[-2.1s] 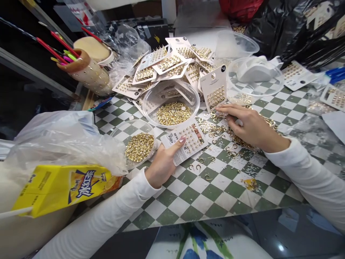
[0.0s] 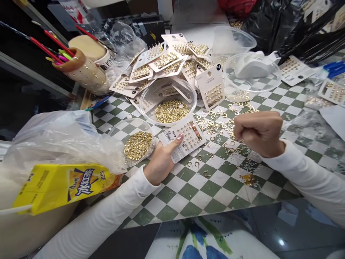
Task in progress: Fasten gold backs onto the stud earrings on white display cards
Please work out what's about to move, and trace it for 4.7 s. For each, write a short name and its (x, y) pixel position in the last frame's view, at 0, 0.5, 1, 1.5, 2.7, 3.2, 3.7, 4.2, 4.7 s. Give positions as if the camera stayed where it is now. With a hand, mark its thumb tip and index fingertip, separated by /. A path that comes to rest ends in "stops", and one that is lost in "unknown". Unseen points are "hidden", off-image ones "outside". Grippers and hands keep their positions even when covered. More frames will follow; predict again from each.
left hand: (186, 133)/(181, 122) (185, 133)/(182, 121) (185, 133)/(183, 123) (185, 133)/(187, 126) (187, 135)/(184, 123) (185, 133)/(185, 120) (187, 134)/(191, 126) (188, 133)/(189, 124) (188, 134)/(191, 128)
right hand: (243, 131)/(238, 144) (248, 173)/(240, 170) (248, 183)/(237, 178) (245, 197)/(237, 195) (204, 128)/(204, 129) (198, 130)/(197, 132) (196, 132)/(196, 133) (200, 131)/(199, 134) (200, 133)/(199, 134)

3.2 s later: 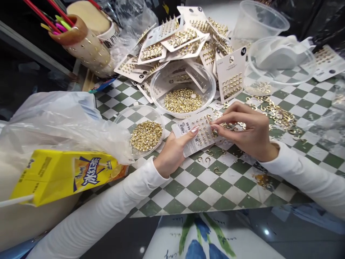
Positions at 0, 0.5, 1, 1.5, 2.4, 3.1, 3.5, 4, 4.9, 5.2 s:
left hand: (199, 125)/(198, 111) (202, 127)/(204, 118) (203, 126)/(202, 117) (202, 127)/(204, 120) (203, 127)/(200, 114) (205, 127)/(201, 112) (207, 127)/(201, 111) (206, 127)/(202, 113) stops
right hand: (214, 123)/(213, 126) (212, 125)/(212, 127) (216, 125)/(215, 128) (216, 127)/(216, 128) (216, 126)/(218, 128) (217, 129)/(217, 130) (217, 129)/(218, 132) (219, 128)/(220, 132) (219, 131)/(219, 135) (220, 131)/(220, 134)

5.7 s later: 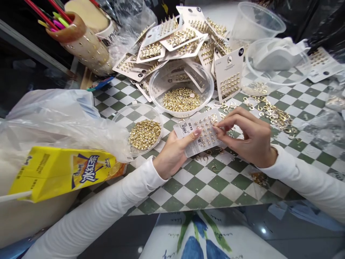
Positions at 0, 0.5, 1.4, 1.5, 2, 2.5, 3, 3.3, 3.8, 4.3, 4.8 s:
right hand: (217, 129)/(216, 132) (219, 130)/(219, 130) (219, 129)/(217, 130) (219, 130)/(218, 130) (221, 130)/(215, 132) (221, 130)/(216, 131) (221, 130)/(214, 131) (221, 130)/(214, 132) (220, 130)/(215, 131) (220, 129)/(215, 130) (227, 139)/(225, 138)

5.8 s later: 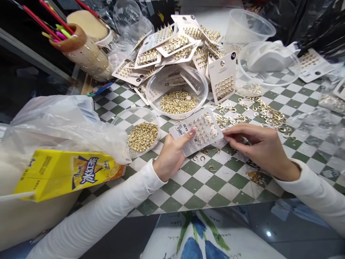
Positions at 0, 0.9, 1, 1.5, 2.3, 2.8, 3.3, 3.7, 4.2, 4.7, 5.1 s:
left hand: (196, 126)/(192, 114) (194, 126)/(197, 118) (194, 126)/(196, 118) (196, 127)/(196, 117) (195, 128)/(195, 120) (196, 128)/(193, 119) (195, 127)/(196, 118) (197, 127)/(193, 117) (197, 130)/(202, 121) (199, 131)/(203, 121) (201, 132)/(207, 123)
right hand: (228, 139)/(225, 138) (227, 148)/(217, 147) (229, 150)/(220, 148) (224, 145)/(219, 144) (227, 143)/(229, 143) (231, 142)/(227, 137) (232, 146)/(224, 146) (223, 132)/(216, 125) (213, 133)/(221, 134) (212, 133)/(220, 133) (214, 133)/(219, 136)

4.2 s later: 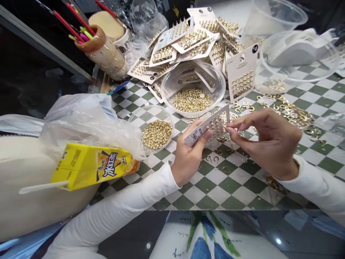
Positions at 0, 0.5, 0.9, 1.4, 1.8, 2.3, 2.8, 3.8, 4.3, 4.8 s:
white earring display card: (208, 129) (209, 129) (211, 130) (212, 131) (214, 130) (215, 129) (226, 143) (234, 152) (235, 153) (217, 133)
left hand: (214, 130)/(219, 120) (215, 130)/(220, 120) (218, 132)/(224, 122) (215, 130)/(220, 121) (216, 134)/(224, 121) (217, 135)/(226, 123) (223, 149)/(245, 131) (224, 159)/(248, 142) (226, 161)/(251, 143) (218, 139)/(232, 122)
right hand: (230, 132)/(240, 134) (229, 133)/(239, 133) (231, 133)/(237, 136) (232, 133)/(241, 138) (233, 136)/(243, 140) (236, 133)/(246, 137) (242, 134)/(261, 137) (247, 143)/(268, 151) (247, 144)/(273, 156) (243, 135)/(259, 142)

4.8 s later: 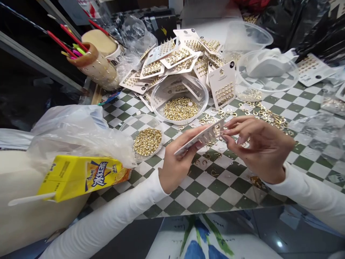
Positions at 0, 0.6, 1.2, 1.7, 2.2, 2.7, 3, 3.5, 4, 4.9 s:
white earring display card: (201, 139) (203, 140) (202, 143) (204, 145) (204, 143) (202, 137) (201, 137) (200, 137) (200, 138) (196, 134)
left hand: (203, 144)/(213, 129) (203, 144)/(216, 131) (201, 146)/(214, 131) (206, 147)/(218, 134) (208, 147)/(217, 133) (209, 145)/(212, 131) (208, 140)/(205, 128) (208, 139)/(205, 129) (207, 139)/(205, 130) (199, 135)/(201, 127)
right hand: (224, 140)/(235, 146) (220, 141)/(233, 149) (219, 140)/(235, 149) (219, 140)/(232, 148) (220, 139)/(231, 146) (220, 138)/(222, 135) (220, 134)/(219, 132) (219, 134)/(218, 135) (218, 134)/(216, 134) (222, 140)/(222, 139)

